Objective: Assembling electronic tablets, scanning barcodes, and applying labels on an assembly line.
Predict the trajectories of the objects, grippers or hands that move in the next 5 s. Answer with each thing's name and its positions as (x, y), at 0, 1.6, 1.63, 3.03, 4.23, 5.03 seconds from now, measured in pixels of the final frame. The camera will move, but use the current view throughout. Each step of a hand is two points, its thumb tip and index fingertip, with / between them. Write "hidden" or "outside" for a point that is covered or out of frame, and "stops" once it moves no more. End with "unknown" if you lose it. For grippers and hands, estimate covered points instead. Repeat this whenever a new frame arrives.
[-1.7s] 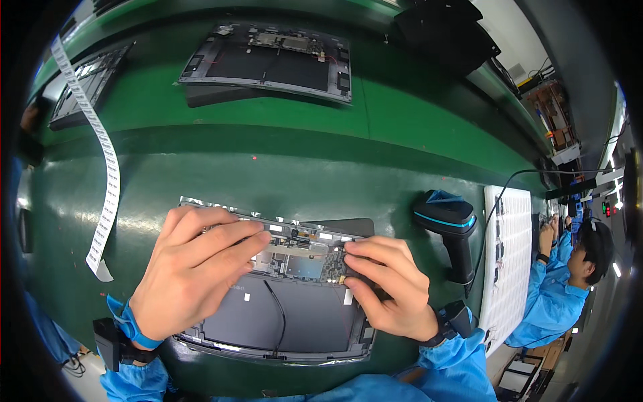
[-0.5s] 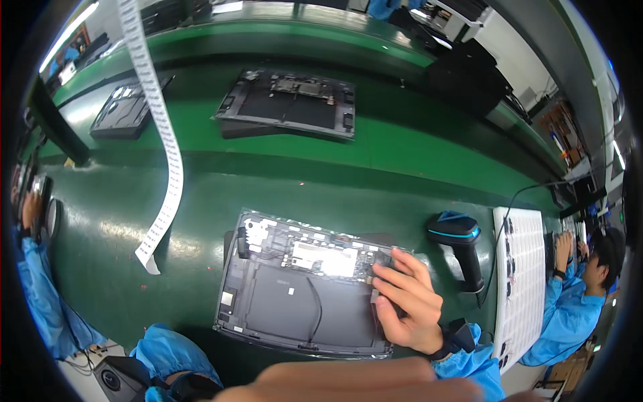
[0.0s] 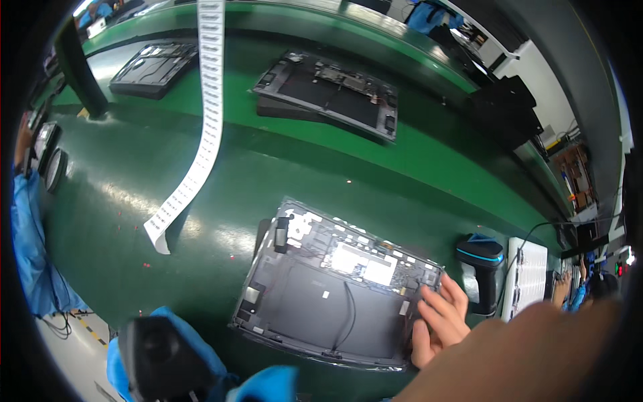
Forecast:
gray tablet housing: (337, 288) (349, 164) (336, 163) (357, 78) stops
gray tablet housing: (330, 93) (378, 90) (380, 96) (323, 232) (323, 232) (316, 102)
black foam pad: (262, 233) (310, 176) (302, 163) (310, 103) (310, 103) hidden
black foam pad: (286, 111) (372, 138) (374, 146) (331, 312) stops
long white label strip: (212, 126) (212, 126) (212, 126) (256, 2) outside hidden
left hand: (454, 203)/(417, 205) (282, 65)/(293, 72) (283, 70)/(295, 77) (218, 208)/(220, 194) (191, 193)/(197, 182) (335, 286)/(364, 238)
right hand: (408, 327)/(412, 309) (347, 198)/(358, 165) (349, 187)/(359, 157) (396, 142)/(387, 153) (441, 319)/(476, 219) unknown

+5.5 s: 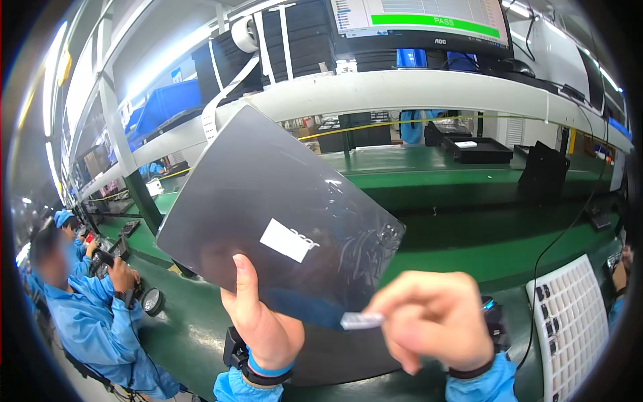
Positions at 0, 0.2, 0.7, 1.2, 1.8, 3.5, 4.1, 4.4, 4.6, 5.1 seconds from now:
gray tablet housing: (281, 216) (274, 226) (248, 229) (205, 230) (246, 226) (365, 333) stops
black and blue barcode scanner: (491, 310) (491, 310) (491, 310) (493, 308) (470, 360) (607, 233) (605, 249) (531, 299) (481, 318) (392, 335)
small barcode sticker: (362, 321) (311, 296) (310, 302) (251, 338) (287, 307) hidden hidden hidden hidden hidden
tablet circuit board: hidden hidden hidden hidden hidden (358, 332) (366, 328) (370, 345) (369, 345) (354, 339)
left hand: (228, 258)/(234, 239) (214, 282)/(238, 253) (199, 313)/(227, 262) (165, 296)/(191, 269) (195, 299)/(220, 262) (376, 370)/(379, 343) (355, 342)/(365, 314) (358, 348)/(370, 318) (353, 348)/(362, 324) (335, 332)/(329, 330)
right hand: (382, 333)/(366, 316) (321, 295)/(313, 297) (318, 303)/(348, 322) (495, 304)/(506, 293) (456, 360)/(463, 312) unknown

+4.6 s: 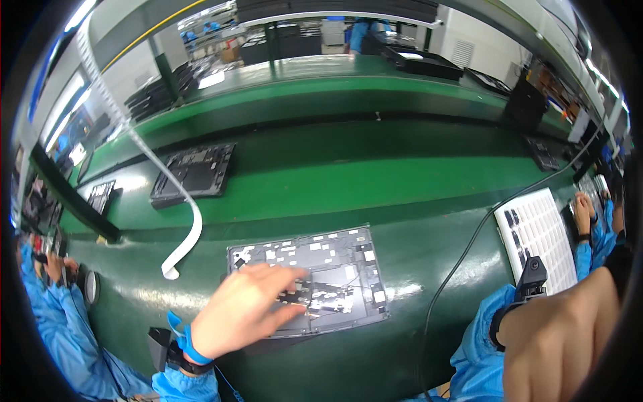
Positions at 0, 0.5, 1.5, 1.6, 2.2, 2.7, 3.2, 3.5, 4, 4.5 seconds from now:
black and blue barcode scanner: (478, 281) (348, 290) (401, 213) (404, 208) stops
tablet circuit board: (316, 298) (287, 292) (321, 278) (310, 257) (305, 255) (311, 253) (312, 255) (307, 255) (310, 254) (316, 254)
left hand: (298, 311)/(302, 277) (270, 290)/(262, 289) (289, 284)/(291, 275) (288, 263)/(287, 257) (276, 259)/(278, 242) (327, 312)/(309, 232) (292, 266)/(294, 243) (292, 266)/(294, 245) stops
right hand: (427, 328)/(413, 316) (349, 326)/(348, 313) (400, 220)/(419, 213) (355, 242)/(364, 226) (337, 246)/(330, 237) (338, 247)/(329, 238) (338, 247)/(329, 240) (337, 246)/(329, 239) (341, 250)/(333, 237) (359, 269)/(356, 262)

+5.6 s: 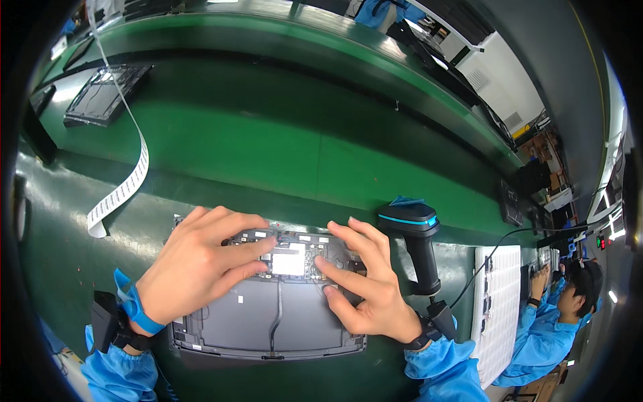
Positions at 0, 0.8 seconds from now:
right hand: (334, 291)/(321, 265) (317, 342)/(318, 310)

